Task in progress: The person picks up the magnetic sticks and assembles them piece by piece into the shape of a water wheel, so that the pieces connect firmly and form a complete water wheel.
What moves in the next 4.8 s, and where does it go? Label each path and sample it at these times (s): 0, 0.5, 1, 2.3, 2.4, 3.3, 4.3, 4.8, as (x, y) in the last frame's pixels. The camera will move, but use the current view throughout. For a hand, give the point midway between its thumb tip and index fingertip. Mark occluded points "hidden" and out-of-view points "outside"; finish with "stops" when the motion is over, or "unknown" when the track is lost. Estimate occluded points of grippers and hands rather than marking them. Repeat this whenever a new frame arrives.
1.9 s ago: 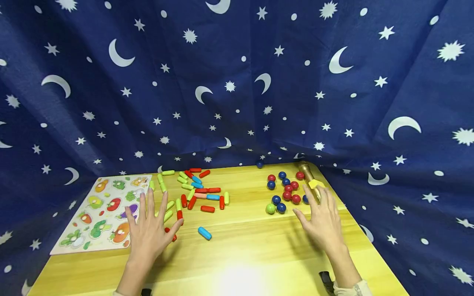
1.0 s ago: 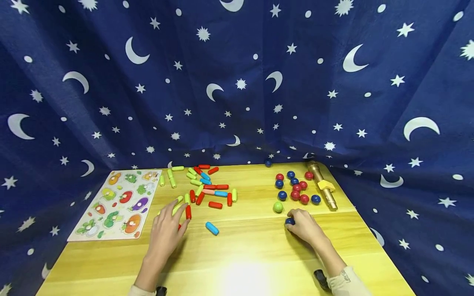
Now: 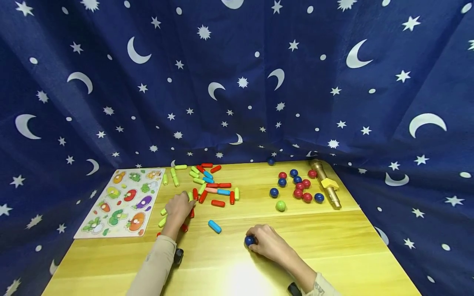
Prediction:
lime green magnetic stick: (190, 196) (189, 190) (186, 191) (239, 246) (239, 246) (240, 244) (242, 245) (245, 248)
left hand: (194, 203) (191, 196) (187, 198) (233, 218) (231, 214) unknown

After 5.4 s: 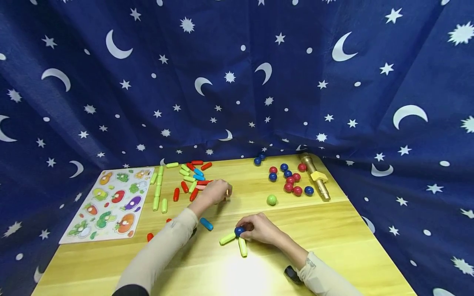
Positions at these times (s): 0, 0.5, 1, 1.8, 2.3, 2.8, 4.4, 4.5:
blue magnetic ball: (239, 231) (236, 229) (236, 229) (230, 234) (232, 235) (235, 236) (234, 230) (234, 230)
lime green magnetic stick: (243, 247) (244, 243) (244, 243) (229, 250) (231, 252) (239, 252) (237, 245) (238, 245)
lime green magnetic stick: (228, 192) (228, 193) (230, 192) hidden hidden (243, 235) stops
lime green magnetic stick: (164, 206) (164, 206) (164, 206) (164, 206) (168, 202) (171, 199) (238, 217) (238, 218)
left hand: (233, 199) (234, 193) (234, 193) (224, 245) unknown

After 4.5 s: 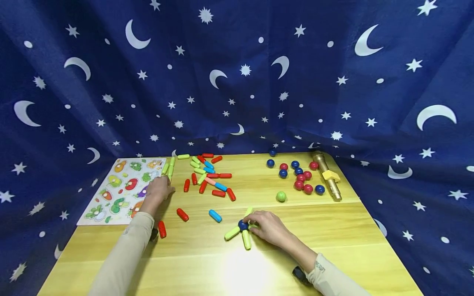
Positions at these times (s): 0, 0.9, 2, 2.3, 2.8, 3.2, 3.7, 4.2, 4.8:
lime green magnetic stick: (247, 239) (247, 239) (255, 244) (255, 244) (254, 244) (255, 244) (254, 243) hidden hidden
lime green magnetic stick: (233, 234) (233, 233) (239, 247) (239, 247) (238, 246) (238, 246) (238, 246) (242, 247) (241, 248)
lime green magnetic stick: (248, 212) (248, 212) (241, 219) (240, 219) (240, 219) (239, 219) (239, 217) (236, 219) (236, 220)
lime green magnetic stick: (171, 178) (171, 178) (171, 178) (172, 176) (173, 174) (188, 181) (230, 221) (229, 223) (230, 226)

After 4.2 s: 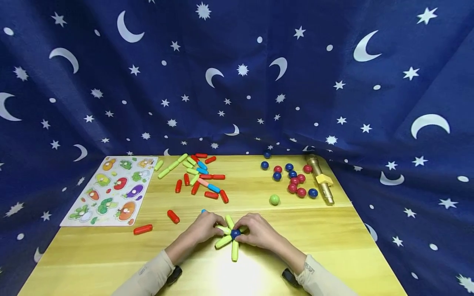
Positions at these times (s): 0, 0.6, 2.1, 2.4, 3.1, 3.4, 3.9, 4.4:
blue magnetic ball: (236, 234) (235, 235) (232, 235) (230, 237) (231, 239) (232, 239) (235, 242) (235, 245)
blue magnetic ball: (277, 176) (277, 176) (277, 176) (277, 175) (252, 198) (243, 211) (239, 215) hidden
lime green magnetic stick: hidden hidden (246, 244) (242, 246) (240, 252) (241, 252) (246, 254) (242, 262)
lime green magnetic stick: (235, 251) (235, 251) (230, 252) (225, 252) (222, 253) (222, 253) (227, 258) (226, 262)
lime green magnetic stick: hidden hidden (242, 229) (242, 231) (245, 239) (245, 240) (247, 241) (248, 243)
lime green magnetic stick: (230, 222) (229, 223) (230, 219) (230, 220) (237, 224) (237, 223) (238, 225) (240, 232)
left hand: (230, 232) (229, 235) (235, 236) (234, 238) (235, 239) (236, 241) (238, 244) (239, 250)

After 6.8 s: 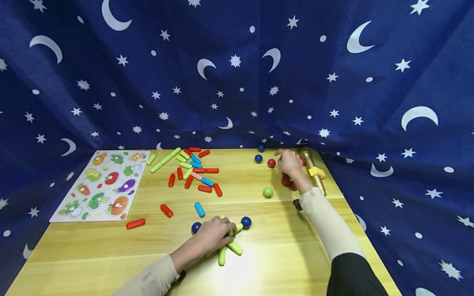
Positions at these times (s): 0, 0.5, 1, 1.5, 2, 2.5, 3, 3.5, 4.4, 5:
blue magnetic ball: (258, 159) (258, 159) (258, 159) (258, 159) (258, 159) (258, 159) (258, 159) (258, 159) (249, 180) (269, 237)
blue magnetic ball: (196, 228) (195, 227) (200, 224) (199, 230) (190, 249) hidden hidden hidden (214, 286) (217, 285)
blue magnetic ball: (282, 160) (279, 161) (235, 195) (227, 212) (211, 220) (211, 220) (207, 220) (206, 224) (203, 242) (202, 244)
blue magnetic ball: (286, 167) (286, 167) (286, 167) (286, 167) (281, 166) (276, 166) (252, 226) (250, 231) (248, 229) (246, 226)
blue magnetic ball: (246, 223) (244, 221) (249, 225) (249, 226) (236, 222) (233, 220) (229, 216) (227, 216) (222, 224) (218, 223)
lime green magnetic stick: (238, 228) (236, 227) (240, 230) (240, 231) (231, 231) (230, 229) (227, 224) (226, 225) (224, 230) (219, 233)
lime green magnetic stick: (235, 247) (233, 247) (235, 250) (237, 252) (236, 251) (238, 248) (237, 241) (239, 237) (243, 236) (241, 232)
lime green magnetic stick: (223, 218) (220, 219) (227, 218) (226, 221) (214, 227) (214, 227) (211, 226) (211, 229) (210, 244) hidden
lime green magnetic stick: (222, 256) (220, 256) (220, 257) (223, 260) (227, 266) (231, 263) (234, 258) (239, 256) (248, 258) (248, 253)
lime green magnetic stick: hidden hidden hidden hidden (212, 269) (219, 268) (222, 264) (228, 266) (240, 271) (241, 267)
left hand: (239, 240) (238, 241) (239, 242) (240, 245) (237, 253) (238, 251) (237, 245) (237, 244) (250, 262) (249, 258)
right hand: (283, 160) (284, 157) (239, 194) (231, 213) unknown

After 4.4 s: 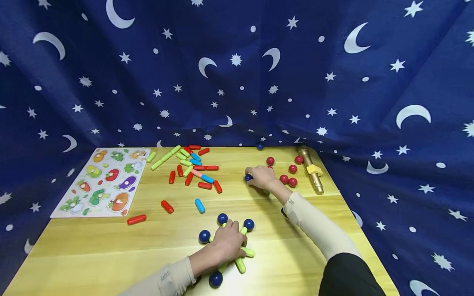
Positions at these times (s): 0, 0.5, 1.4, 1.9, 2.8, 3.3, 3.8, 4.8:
blue magnetic ball: (249, 178) (269, 232) (254, 234) (249, 226) (249, 225) (237, 208) stops
blue magnetic ball: (216, 280) (219, 279) (235, 281) (240, 279) (250, 276) (256, 246) (257, 244) (260, 248)
blue magnetic ball: (204, 237) (203, 239) (199, 253) (202, 261) (208, 276) (221, 267) (224, 266) (225, 268)
blue magnetic ball: (248, 224) (246, 221) (232, 217) (223, 219) (223, 219) (210, 217) stops
blue magnetic ball: (222, 220) (219, 219) (206, 230) (202, 241) (203, 242) (201, 243) hidden hidden
blue magnetic ball: (260, 146) (260, 146) (260, 146) (259, 146) (259, 177) (272, 234) (262, 224) (256, 222)
lime green magnetic stick: (224, 225) (220, 229) (212, 234) hidden hidden hidden hidden hidden
lime green magnetic stick: (244, 231) (242, 227) (231, 227) (225, 226) (224, 227) (215, 222) stops
lime green magnetic stick: (211, 239) hidden hidden hidden hidden hidden (228, 257) (229, 255)
lime green magnetic stick: (222, 268) (225, 266) (232, 268) (236, 266) (242, 262) (244, 240) (245, 239) (248, 242)
lime green magnetic stick: (248, 252) (248, 248) (247, 238) (242, 235) (242, 234) (234, 217) (234, 217) (238, 216)
lime green magnetic stick: (241, 265) (241, 261) (245, 254) (245, 252) (248, 248) (243, 227) (244, 225) (247, 226)
left hand: (250, 256) (250, 253) (248, 242) (251, 258) (244, 264) (245, 244) (248, 242) (250, 230)
right hand: (252, 180) (273, 237) (263, 178) (264, 148) (264, 182) (276, 238) (267, 229) (255, 207)

